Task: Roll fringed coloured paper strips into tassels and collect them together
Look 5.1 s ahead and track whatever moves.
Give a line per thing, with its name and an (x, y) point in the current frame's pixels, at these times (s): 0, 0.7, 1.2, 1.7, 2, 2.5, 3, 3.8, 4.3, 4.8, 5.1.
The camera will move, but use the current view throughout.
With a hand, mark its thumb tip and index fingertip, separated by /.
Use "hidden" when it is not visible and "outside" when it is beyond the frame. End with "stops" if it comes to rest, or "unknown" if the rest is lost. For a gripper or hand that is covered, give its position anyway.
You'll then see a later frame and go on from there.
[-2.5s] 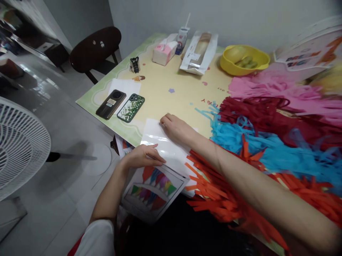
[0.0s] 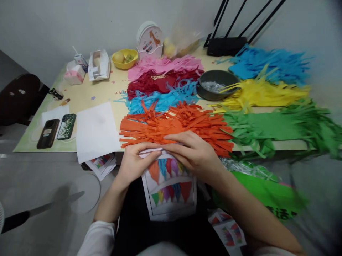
plastic packet with tassel garland picture: (170, 185) hidden hidden hidden (242, 202) (242, 202) (242, 202) hidden hidden hidden hidden
white paper sheet: (97, 132) (97, 132) (94, 124) (91, 122) stops
orange fringed paper strip: (171, 129) (171, 129) (171, 129) (171, 129) (171, 129) (173, 133) (173, 131) (172, 122) (137, 85) (155, 107) (167, 123)
left hand: (162, 152)/(161, 148) (138, 144)/(140, 140) (102, 135)/(96, 128) (178, 147)/(177, 136) (173, 146)/(170, 135) (177, 143)/(170, 136) (172, 134)/(169, 135) (174, 119)/(176, 118) (121, 74)/(126, 70) unknown

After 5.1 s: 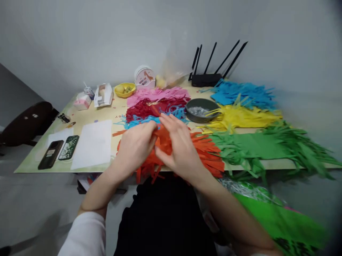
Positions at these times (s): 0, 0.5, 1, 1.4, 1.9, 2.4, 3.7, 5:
orange fringed paper strip: (161, 144) (165, 133) (167, 131) (168, 136) (166, 139) stops
left hand: (150, 133)/(154, 135) (156, 128)/(146, 131) (147, 130)/(153, 131) (159, 135)/(151, 139) (159, 137)/(147, 140) (158, 135)/(149, 139) (155, 135)/(150, 136) (151, 140)/(155, 139)
right hand: (161, 144)/(158, 122) (179, 127)/(178, 130) (189, 128)/(181, 130) (192, 129)/(178, 135) (172, 134)/(181, 139) (175, 134)/(179, 134) (178, 135)/(178, 136) (177, 139)/(175, 137)

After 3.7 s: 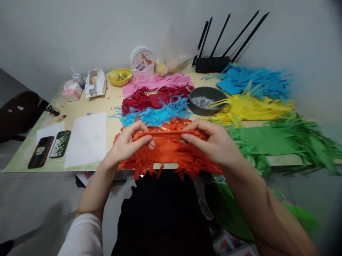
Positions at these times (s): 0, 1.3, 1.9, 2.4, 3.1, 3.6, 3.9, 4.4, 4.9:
orange fringed paper strip: (166, 136) (165, 137) (163, 149) (158, 149) (154, 142) (158, 156) (159, 152) (155, 148) (148, 158)
left hand: (154, 136)/(147, 136) (149, 140)/(154, 139) (158, 149)/(160, 151) (148, 149)/(157, 147) (144, 139)/(147, 138) (152, 146)/(155, 147) (155, 142)/(158, 143) (165, 140)/(167, 140) (162, 148)/(163, 150)
right hand: (181, 135)/(181, 135) (179, 139)/(177, 137) (181, 152)/(169, 158) (157, 154)/(156, 155) (187, 106)/(181, 107) (190, 99)/(193, 98) (199, 93)/(199, 94) (170, 139)/(173, 140) (162, 147)/(165, 147)

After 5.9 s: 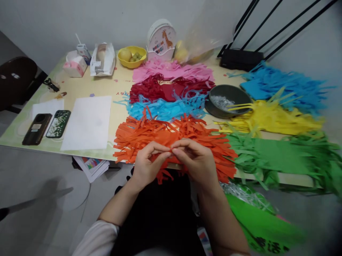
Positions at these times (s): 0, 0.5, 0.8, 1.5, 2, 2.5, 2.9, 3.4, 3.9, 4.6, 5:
orange fringed paper strip: (162, 162) (161, 163) (162, 163) (136, 160) (85, 94) stops
light blue fringed paper strip: (166, 110) (166, 110) (166, 110) (166, 110) (166, 110) (171, 106) (173, 97) (150, 84) outside (169, 118) (184, 118)
left hand: (172, 152)/(169, 152) (171, 154)/(167, 150) (172, 153)/(169, 151) (125, 137)/(123, 139) (118, 89)/(118, 86) (172, 111)/(169, 110) (167, 83)/(168, 82) (133, 73)/(129, 73) outside (156, 115)/(157, 114) (153, 120)/(158, 116)
right hand: (171, 151)/(170, 150) (173, 151)/(173, 152) (170, 151)/(170, 152) (175, 148)/(174, 142) (194, 116)/(189, 115) (180, 108)/(179, 109) (169, 115)/(167, 112) (175, 109)/(172, 105) (174, 116)/(175, 112) (183, 116)/(174, 111) (218, 131)/(208, 129)

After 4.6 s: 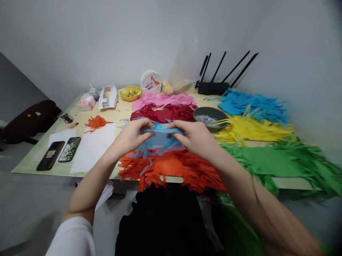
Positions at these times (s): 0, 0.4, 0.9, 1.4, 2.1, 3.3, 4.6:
light blue fringed paper strip: (161, 135) (170, 133) (195, 150) (177, 145) (171, 150) (173, 155) (175, 156)
left hand: (151, 133)/(152, 132) (150, 137)/(152, 134) (175, 149)/(177, 149) (164, 141)/(161, 143) (161, 157)/(170, 141) (168, 153)/(159, 157) (163, 157)/(156, 162)
right hand: (171, 133)/(165, 130) (194, 140)/(188, 140) (204, 159)/(197, 138) (184, 146)/(184, 145) (193, 154)/(187, 159) (182, 155)/(185, 156) (194, 161)/(188, 165)

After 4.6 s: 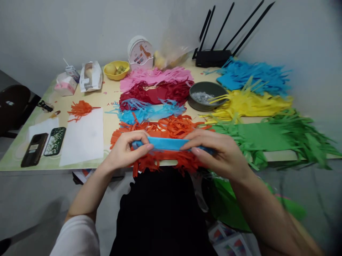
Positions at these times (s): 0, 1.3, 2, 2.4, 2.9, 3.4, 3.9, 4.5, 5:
light blue fringed paper strip: (167, 144) (168, 143) (167, 144) (169, 153) (164, 147) (178, 137) (178, 155) (173, 160) (163, 164)
left hand: (154, 145)/(147, 152) (155, 145)/(154, 143) (148, 148)/(154, 153) (165, 154)/(166, 158) (157, 147)/(165, 144) (160, 139)/(167, 134) (169, 145)/(177, 145) (170, 146)/(172, 143) (163, 148)/(166, 146)
right hand: (189, 148)/(182, 152) (181, 142)/(179, 142) (187, 145)/(179, 148) (187, 158)/(174, 163) (163, 152)/(163, 157) (175, 137)/(171, 138) (190, 98)/(193, 98) (204, 89)/(203, 90) (174, 138)/(174, 139)

